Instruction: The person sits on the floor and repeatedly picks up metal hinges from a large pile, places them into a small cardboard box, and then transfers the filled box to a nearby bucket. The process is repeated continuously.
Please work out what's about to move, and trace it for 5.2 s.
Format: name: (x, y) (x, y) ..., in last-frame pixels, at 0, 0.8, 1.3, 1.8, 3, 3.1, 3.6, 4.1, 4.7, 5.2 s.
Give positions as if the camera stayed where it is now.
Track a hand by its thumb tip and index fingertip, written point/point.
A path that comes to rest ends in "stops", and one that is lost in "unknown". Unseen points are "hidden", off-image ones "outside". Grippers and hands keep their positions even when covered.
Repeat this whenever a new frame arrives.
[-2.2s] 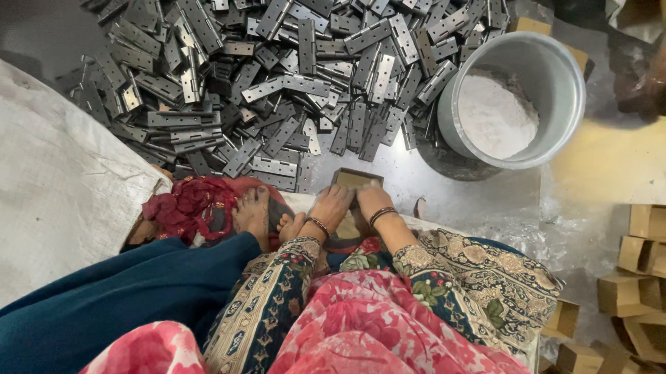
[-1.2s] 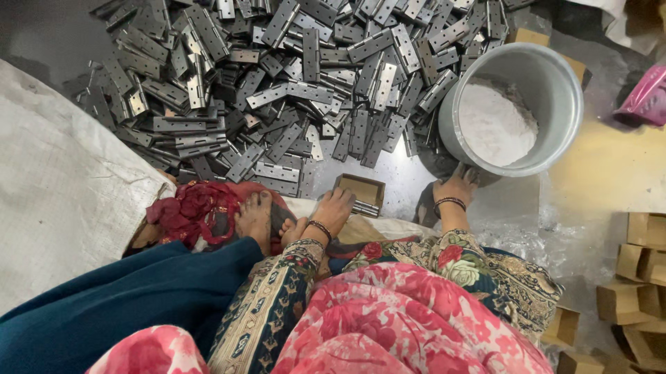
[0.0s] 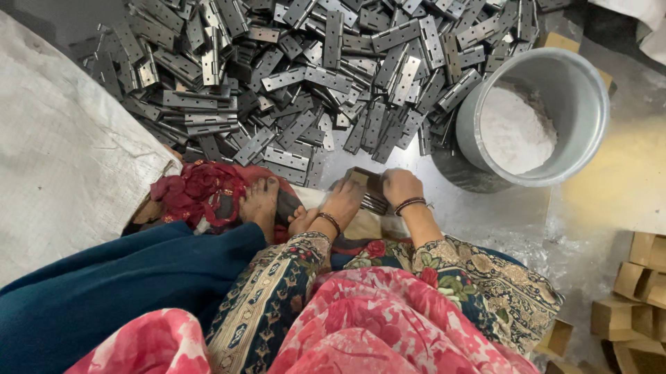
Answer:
steel hinge: (374, 185) (377, 200) hidden hidden hidden hidden hidden hidden hidden hidden
steel hinge: hidden (413, 159) (370, 179) (366, 178) (368, 181) hidden hidden hidden hidden hidden
steel hinge: hidden (410, 142) (410, 142) (410, 142) (410, 142) (410, 142) (414, 146) (415, 173) (371, 179) hidden
right hand: (389, 181)/(386, 180) (410, 164)/(416, 165) (387, 182)/(379, 175) (380, 187)/(378, 185) (382, 185)/(376, 178) (397, 168)/(394, 158) (410, 163)/(414, 158) (405, 186)/(426, 168) (379, 192)/(379, 190) (423, 154)/(435, 135)

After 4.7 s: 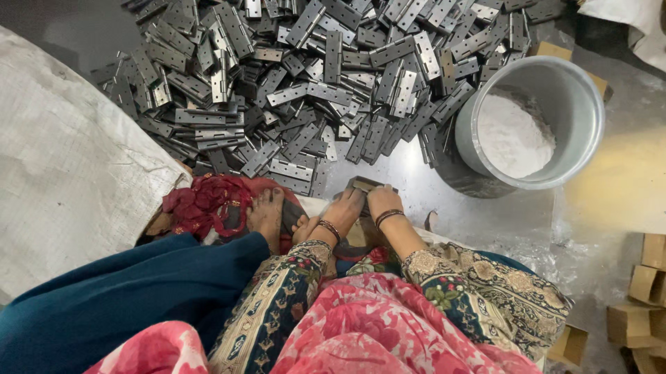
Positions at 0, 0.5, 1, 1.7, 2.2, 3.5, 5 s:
steel hinge: hidden (420, 139) (396, 174) (369, 191) (362, 186) hidden hidden
right hand: (375, 199)/(374, 197) (415, 160)/(425, 140) (396, 194)/(403, 176) (373, 199)/(376, 189) (381, 194)/(380, 194) (409, 177)/(408, 175) (404, 184)/(409, 177)

